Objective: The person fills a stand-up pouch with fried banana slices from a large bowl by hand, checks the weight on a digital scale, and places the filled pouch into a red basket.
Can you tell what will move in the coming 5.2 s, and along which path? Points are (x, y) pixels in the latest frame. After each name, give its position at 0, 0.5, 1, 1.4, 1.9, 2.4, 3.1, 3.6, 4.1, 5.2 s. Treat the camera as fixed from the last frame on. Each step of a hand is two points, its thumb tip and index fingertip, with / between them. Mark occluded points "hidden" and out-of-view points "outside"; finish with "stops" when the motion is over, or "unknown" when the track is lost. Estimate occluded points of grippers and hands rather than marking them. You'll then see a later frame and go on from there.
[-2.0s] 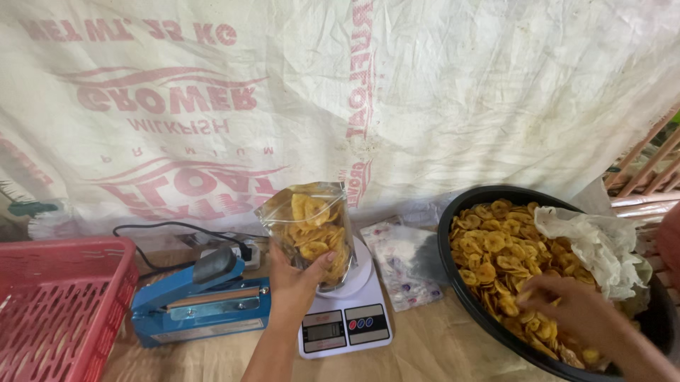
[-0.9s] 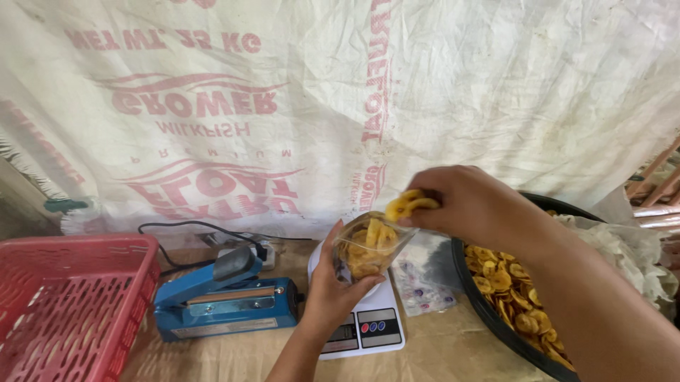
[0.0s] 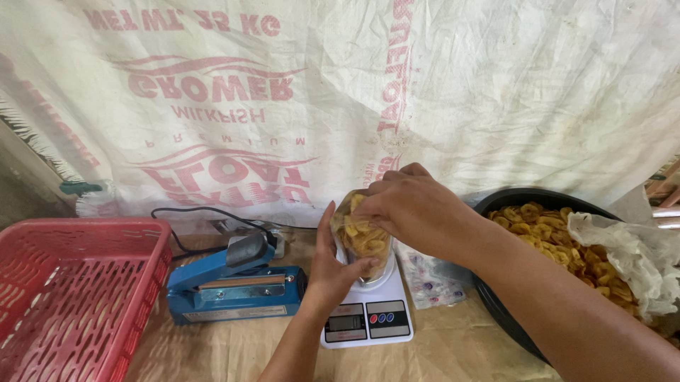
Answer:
single banana chip: hidden hidden hidden hidden hidden (372, 201) (561, 238) hidden hidden hidden
left hand: (377, 262)/(333, 205) (372, 260)/(334, 204) (370, 261)/(327, 206) (366, 259)/(324, 204) (369, 260)/(331, 207) (357, 251)/(326, 205) (301, 240)/(308, 201) (334, 243)/(311, 202) (340, 244)/(315, 204) (310, 234)/(312, 204)
right hand: (371, 222)/(362, 220) (374, 219)/(366, 197) (501, 305)/(515, 261) (529, 314)/(537, 279) (416, 203)/(413, 193) (375, 193)/(384, 187) (572, 230)/(589, 227) (470, 235)/(491, 231) (512, 259)/(510, 248) (438, 188)/(449, 191)

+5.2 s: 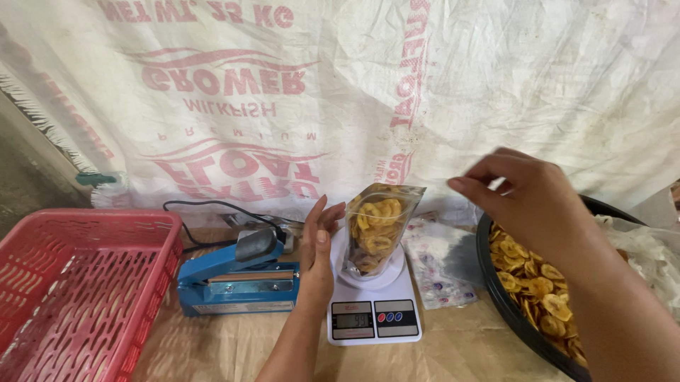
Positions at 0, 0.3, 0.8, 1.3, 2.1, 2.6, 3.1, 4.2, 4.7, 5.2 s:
clear stand-up pouch of banana chips: (378, 226) (378, 226) (378, 226) (378, 237) (394, 195) (386, 208) (377, 219) (377, 235) stops
left hand: (322, 229)/(323, 198) (319, 225)/(322, 197) (338, 231)/(324, 192) (357, 235)/(361, 225) (393, 259)/(386, 229) (391, 252)/(372, 220) (391, 258)/(369, 220) (355, 208)/(361, 188) (362, 223)/(333, 172) (419, 320)/(391, 282)
right hand: (454, 184)/(466, 188) (511, 198)/(500, 195) (504, 215)/(506, 198) (410, 209)/(401, 204) (428, 146)/(420, 157) (423, 151)/(415, 158) (404, 169)/(394, 167) (406, 207)/(395, 197) (416, 210)/(401, 198) (418, 214)/(404, 201)

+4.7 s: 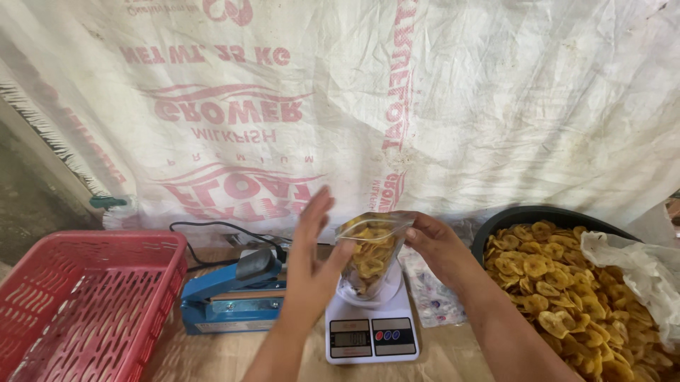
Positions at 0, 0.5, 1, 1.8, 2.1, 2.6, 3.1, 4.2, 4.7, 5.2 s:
clear stand-up pouch of banana chips: (369, 251) (372, 252) (375, 251) (382, 269) (382, 263) (378, 267) (384, 267) (390, 247) (388, 252) (385, 254)
left hand: (351, 242)/(326, 196) (402, 333)/(367, 294) (381, 228)/(365, 206) (383, 255)/(376, 226) (379, 255)/(373, 240) (385, 244)/(378, 235) (384, 234)/(386, 211) (368, 189)/(357, 197) (351, 215)/(366, 212) (358, 211)/(368, 213)
right hand: (408, 231)/(395, 220) (410, 234)/(398, 222) (399, 224)/(392, 221) (398, 242)/(390, 230) (400, 244)/(391, 231) (398, 242)/(392, 242) (398, 236)/(390, 229) (423, 197)/(415, 199) (415, 198)/(407, 203) (412, 203)/(404, 210)

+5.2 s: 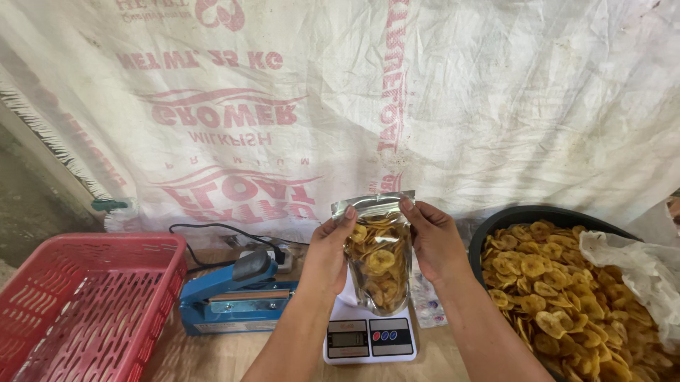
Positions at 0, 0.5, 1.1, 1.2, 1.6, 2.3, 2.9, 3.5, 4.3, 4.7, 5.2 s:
clear stand-up pouch of banana chips: (378, 253) (375, 256) (386, 253) (381, 252) (362, 288) (333, 334) (265, 355) (254, 353) stops
blue heat sealer: (240, 297) (240, 297) (240, 297) (240, 297) (240, 297) (240, 297) (240, 297) (226, 294) (231, 293) stops
left hand: (352, 210)/(362, 212) (349, 211)/(361, 212) (382, 253)/(378, 237) (373, 247)/(374, 235) (353, 280)/(350, 267) (298, 306)/(318, 309) (256, 364)/(247, 345) (241, 344)/(235, 334) (240, 348)/(234, 338) (237, 346)/(232, 339) (239, 356)/(231, 344)
right hand: (406, 201)/(399, 209) (400, 209)/(391, 213) (418, 206)/(408, 208) (412, 219)/(404, 217) (388, 239)/(380, 245) (353, 270)/(345, 277) (299, 270)/(294, 245) (263, 287)/(250, 270) (274, 288)/(257, 275) (278, 289)/(257, 274) (279, 285)/(264, 279)

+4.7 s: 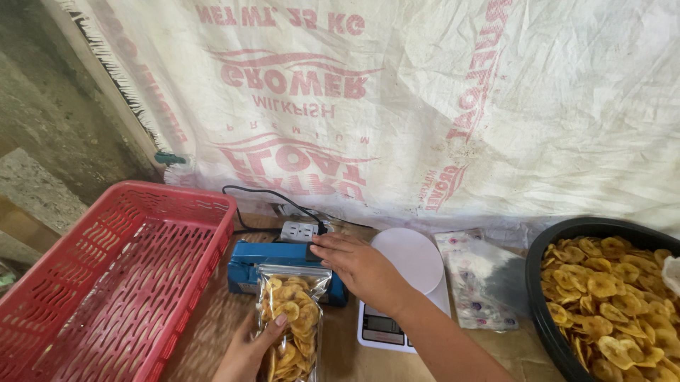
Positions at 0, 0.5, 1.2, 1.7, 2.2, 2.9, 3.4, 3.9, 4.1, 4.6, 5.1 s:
clear stand-up pouch of banana chips: (290, 323) (291, 324) (291, 324) (292, 321) (294, 320) (297, 324) (314, 335) (324, 335) (266, 327) (173, 210) (182, 214)
left hand: (280, 314)/(273, 306) (280, 323)/(271, 310) (278, 325)/(271, 314) (279, 323)/(276, 309) (280, 322)/(278, 310) (283, 339)/(282, 319) (307, 365)/(299, 325) (313, 367)/(306, 322) (260, 375)/(265, 315) (165, 219)/(163, 198) (178, 229)/(145, 202)
right hand: (330, 266)/(311, 248) (332, 263)/(316, 253) (334, 255)/(315, 250) (334, 254)/(315, 251) (335, 252)/(314, 250) (307, 251)/(298, 238) (337, 293)/(336, 292) (352, 285)/(365, 304) (387, 270)/(378, 294) (403, 273)/(393, 293) (373, 229)/(372, 219)

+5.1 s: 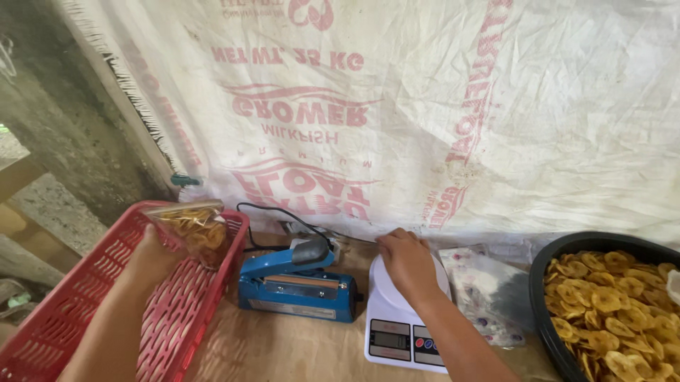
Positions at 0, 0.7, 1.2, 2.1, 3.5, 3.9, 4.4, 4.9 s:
empty silver foil pouch: hidden (350, 232) (353, 229) (481, 272) (422, 314) (424, 315) (405, 305) (398, 298)
left hand: (193, 247)/(163, 221) (353, 293)/(342, 258) (349, 291)/(344, 265) (401, 266)/(393, 249) (420, 268)/(384, 255) (426, 289)/(426, 295) (435, 292)/(425, 305) (440, 290)/(432, 299)
right hand: (379, 248)/(378, 238) (392, 222)/(391, 218) (394, 217)/(401, 219) (541, 239)/(541, 235) (457, 293)/(448, 275) (445, 318)/(438, 284) (442, 315)/(440, 287) (454, 289)/(451, 277)

